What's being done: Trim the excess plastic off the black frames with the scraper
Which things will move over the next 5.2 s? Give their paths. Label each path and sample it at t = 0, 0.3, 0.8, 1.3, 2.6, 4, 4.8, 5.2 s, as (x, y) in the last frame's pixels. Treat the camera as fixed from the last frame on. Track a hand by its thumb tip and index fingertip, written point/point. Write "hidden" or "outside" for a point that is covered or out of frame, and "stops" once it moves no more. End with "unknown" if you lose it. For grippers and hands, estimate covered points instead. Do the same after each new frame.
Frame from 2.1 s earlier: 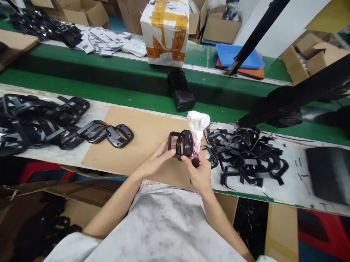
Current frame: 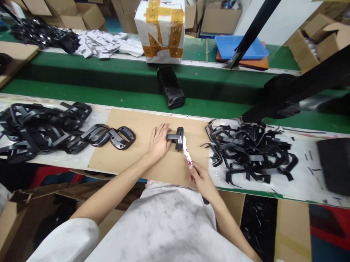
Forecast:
white-wrapped mallet-like tool with black grip: (190, 162) (190, 161) (199, 157) (188, 161) (192, 152) stops
black plastic frame with handle: (178, 138) (179, 139) (180, 138) (180, 138) (176, 159) (27, 149) (28, 142) hidden
left hand: (169, 139)/(172, 130) (169, 139)/(172, 131) (169, 139)/(172, 131) (168, 139)/(171, 129) (178, 139)/(179, 141) (14, 165)/(21, 168) (2, 145)/(5, 140) (85, 132)/(89, 126)
right hand: (189, 164)/(188, 173) (192, 163)/(188, 170) (195, 162)/(189, 163) (193, 163)/(188, 165) (192, 157)/(188, 144) (168, 163)/(168, 162) stops

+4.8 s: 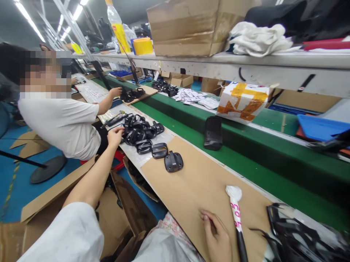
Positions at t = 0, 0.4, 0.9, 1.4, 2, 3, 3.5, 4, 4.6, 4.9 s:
black slotted plastic frame: (173, 162) (173, 162) (192, 168) (197, 195) (196, 196) (229, 221) (223, 221) (226, 224) (231, 229) (233, 229)
black U-shaped plastic handle strip: hidden hidden hidden (285, 217) (282, 203) (224, 209) (223, 210) (221, 210) (225, 215) (223, 214)
left hand: (122, 131)/(124, 129) (161, 145)/(163, 143) (199, 163)/(196, 161) (211, 198)/(207, 195) (207, 199)/(203, 196) (226, 200)/(228, 202) (223, 200)/(225, 203) (225, 200)/(226, 207) (229, 201)/(231, 209) (234, 216)/(233, 209)
right hand: (205, 216)/(200, 214) (206, 216)/(200, 214) (212, 221)/(204, 217) (297, 221)/(285, 213) (294, 204)/(286, 201) (256, 215)/(256, 215) (250, 220)/(244, 217) (253, 219)/(249, 218) (252, 219)/(250, 217) (255, 227)/(257, 216)

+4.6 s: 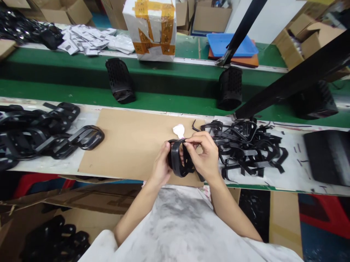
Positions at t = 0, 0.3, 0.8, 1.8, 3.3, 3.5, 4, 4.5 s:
black slotted plastic frame: (181, 157) (182, 157) (173, 155) (177, 159) (190, 156) (190, 156) (190, 155) (189, 158)
black U-shaped plastic handle strip: (170, 154) (168, 154) (162, 156) (164, 155) (176, 157) (176, 158) (176, 156) (171, 159)
left hand: (170, 142)/(176, 145) (176, 150)/(177, 144) (164, 141)/(171, 146) (162, 140)/(171, 149) (176, 151)/(174, 150) (177, 150)/(175, 149) (177, 149)/(176, 147) (169, 149)/(173, 155)
right hand: (187, 142)/(185, 143) (188, 148)/(189, 138) (183, 165)/(182, 160) (186, 170)/(193, 144) (180, 159)/(184, 139) (180, 160)/(185, 138) (181, 160)/(187, 138) (179, 164)/(184, 141)

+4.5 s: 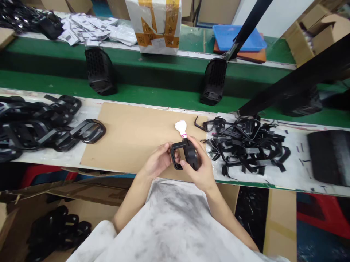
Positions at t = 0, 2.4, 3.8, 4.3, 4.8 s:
white-wrapped mallet-like tool with black grip: (184, 136) (184, 136) (182, 150) (183, 151) (196, 143)
black slotted plastic frame: (191, 154) (169, 151) (172, 128) stops
black U-shaped plastic handle strip: (173, 154) (157, 146) (162, 126) stops
right hand: (181, 160)/(186, 137) (164, 158)/(161, 137) (183, 160)/(179, 157) (185, 158)/(181, 151) (194, 154)/(191, 146)

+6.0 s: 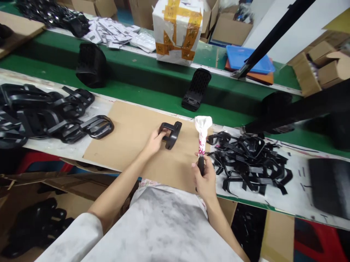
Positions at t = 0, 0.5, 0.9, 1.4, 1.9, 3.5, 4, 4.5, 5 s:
white-wrapped mallet-like tool with black grip: (200, 149) (208, 140) (197, 140) (198, 135) (199, 156) (195, 156) (189, 155) (186, 140) (186, 140)
black slotted plastic frame: (173, 135) (178, 140) (183, 145) (188, 145) (177, 133) (180, 135) (170, 131) (179, 163) (196, 180)
black U-shaped plastic handle strip: (164, 127) (167, 136) (170, 145) (179, 142) (169, 130) (172, 132) (160, 132) (158, 158) (174, 167)

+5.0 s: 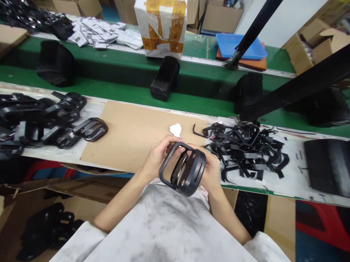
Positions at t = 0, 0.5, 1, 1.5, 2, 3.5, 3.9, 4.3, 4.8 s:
black slotted plastic frame: (189, 171) (187, 168) (192, 166) (206, 150) (205, 150) (192, 152) (126, 130) (58, 108) (86, 116)
black U-shaped plastic handle strip: (167, 160) (165, 156) (177, 158) (192, 130) (188, 131) (178, 136) (112, 132) hidden hidden
left hand: (182, 148)/(180, 143) (181, 145)/(181, 143) (180, 150)/(183, 141) (183, 146)/(185, 140) (175, 142)/(182, 144) (171, 151)/(174, 150) (114, 141)/(116, 142) (58, 119)/(53, 117) (75, 114)/(73, 109)
right hand: (189, 152)/(183, 146) (185, 152)/(184, 146) (182, 149)/(181, 149) (190, 150)/(179, 158) (188, 153)/(180, 164) (179, 156)/(173, 162) (175, 160)/(176, 165) (176, 159)/(177, 161) (178, 158)/(179, 160)

